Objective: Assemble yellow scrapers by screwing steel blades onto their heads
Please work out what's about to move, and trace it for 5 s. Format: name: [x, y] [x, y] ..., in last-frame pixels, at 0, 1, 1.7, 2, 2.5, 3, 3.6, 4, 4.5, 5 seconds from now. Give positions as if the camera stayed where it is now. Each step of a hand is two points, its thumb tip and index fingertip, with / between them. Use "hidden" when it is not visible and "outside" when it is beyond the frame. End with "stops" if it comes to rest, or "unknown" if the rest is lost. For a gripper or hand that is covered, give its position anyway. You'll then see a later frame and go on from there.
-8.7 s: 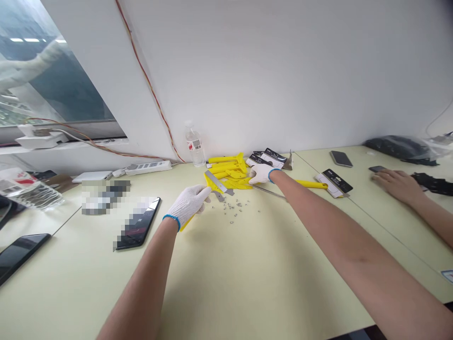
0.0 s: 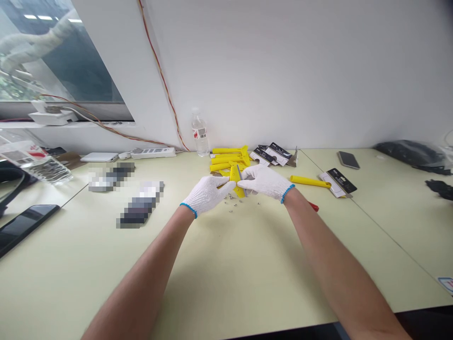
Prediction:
yellow plastic scraper: [232, 182] [231, 182] [216, 175] [217, 176] [230, 185] [246, 193] [248, 192] [241, 188] [241, 187] [230, 193]
steel scraper blade: [240, 176] [239, 175] [224, 171] [226, 173] [238, 181] [247, 185] [258, 190] [249, 186] [253, 179] hidden
left hand: [233, 183]/[220, 192] [234, 181]/[218, 191] [218, 175]/[215, 189] [220, 175]/[217, 189] [231, 183]/[220, 193] [249, 192]/[245, 200] [250, 192]/[240, 203] [244, 188]/[237, 201] [240, 194]/[243, 173] [236, 193]/[241, 183]
right hand: [238, 182]/[244, 189] [235, 180]/[245, 187] [256, 174]/[258, 188] [258, 191]/[260, 201] [258, 189]/[254, 192] [250, 188]/[244, 185] [257, 184]/[250, 189] [251, 195]/[251, 206] [257, 184]/[259, 203] [255, 185]/[252, 205]

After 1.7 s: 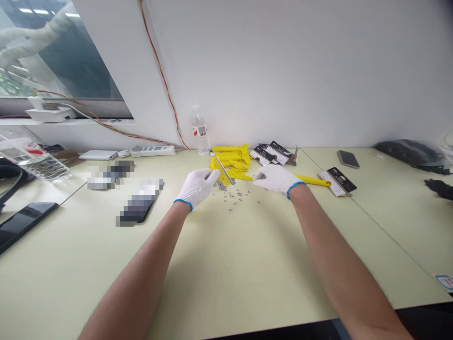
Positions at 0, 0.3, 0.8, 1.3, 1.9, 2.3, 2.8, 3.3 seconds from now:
yellow plastic scraper: [216, 174] [217, 174] [230, 184] [246, 192] [248, 191] [241, 187] [241, 186] [230, 192]
steel scraper blade: [224, 170] [226, 172] [238, 180] [247, 184] [258, 189] [249, 185] [253, 178] hidden
left hand: [218, 174]/[215, 188] [220, 174]/[217, 188] [231, 182]/[220, 192] [249, 191]/[245, 198] [250, 191]/[240, 202] [245, 187]/[237, 199] [240, 193]/[243, 172] [236, 192]/[241, 182]
right hand: [256, 173]/[258, 187] [258, 190]/[260, 200] [258, 188]/[254, 191] [250, 187]/[244, 184] [257, 182]/[250, 188] [251, 194]/[251, 205] [257, 183]/[259, 201] [255, 184]/[252, 204]

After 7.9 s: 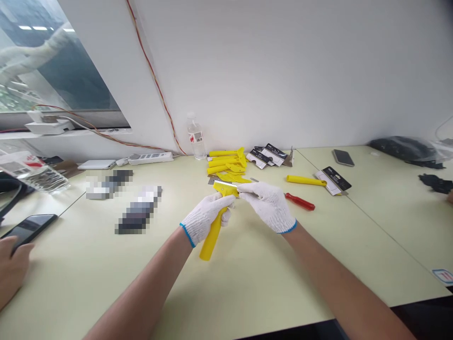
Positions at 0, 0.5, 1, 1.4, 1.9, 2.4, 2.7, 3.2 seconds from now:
left hand: [239, 198]/[237, 203] [241, 203]/[235, 206] [239, 201]/[234, 204] [238, 199]/[236, 201] [238, 197]/[236, 202] [240, 199]/[234, 204] [237, 199]/[231, 206] [233, 203]/[229, 211]

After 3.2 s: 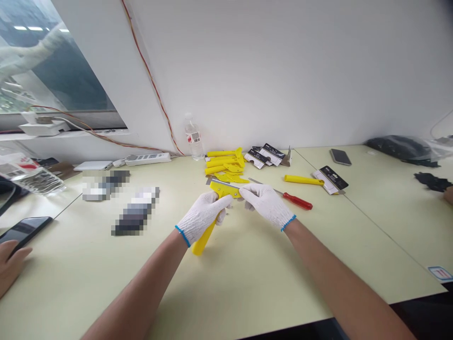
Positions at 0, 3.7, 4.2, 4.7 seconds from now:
yellow plastic scraper: [212, 217] hidden hidden [188, 197]
steel scraper blade: [226, 183] hidden hidden [196, 171]
red-handled screwdriver: [286, 195] [252, 198] [248, 204] [248, 204]
right hand: [248, 189]/[241, 203] [259, 201]/[259, 208] [249, 209]/[250, 213] [250, 207]/[253, 216]

